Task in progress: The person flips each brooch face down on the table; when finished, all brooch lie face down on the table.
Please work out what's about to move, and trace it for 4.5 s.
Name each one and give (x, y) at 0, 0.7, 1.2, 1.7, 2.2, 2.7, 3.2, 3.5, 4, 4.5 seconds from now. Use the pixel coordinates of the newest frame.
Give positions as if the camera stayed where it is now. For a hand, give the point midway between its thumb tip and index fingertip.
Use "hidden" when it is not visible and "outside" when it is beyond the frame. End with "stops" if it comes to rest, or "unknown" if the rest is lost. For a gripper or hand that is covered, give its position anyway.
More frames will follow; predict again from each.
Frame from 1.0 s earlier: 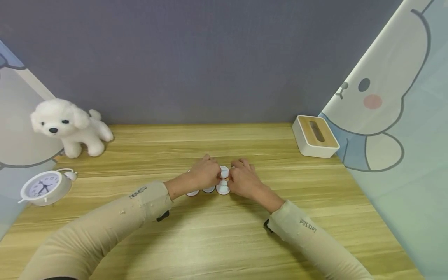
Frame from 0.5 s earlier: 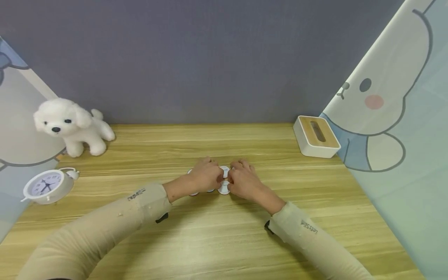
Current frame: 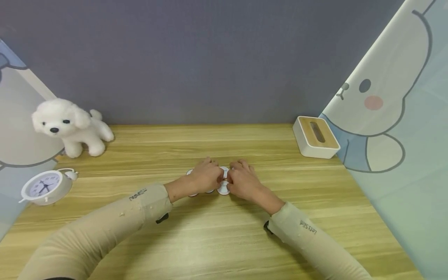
left hand: (218, 188) (222, 182) (231, 186) (231, 190) (234, 190) (236, 188) (235, 187) stops
right hand: (229, 189) (237, 179) (244, 187) (239, 188) (243, 190) (242, 192) (237, 192) (240, 192) (248, 190) (248, 186)

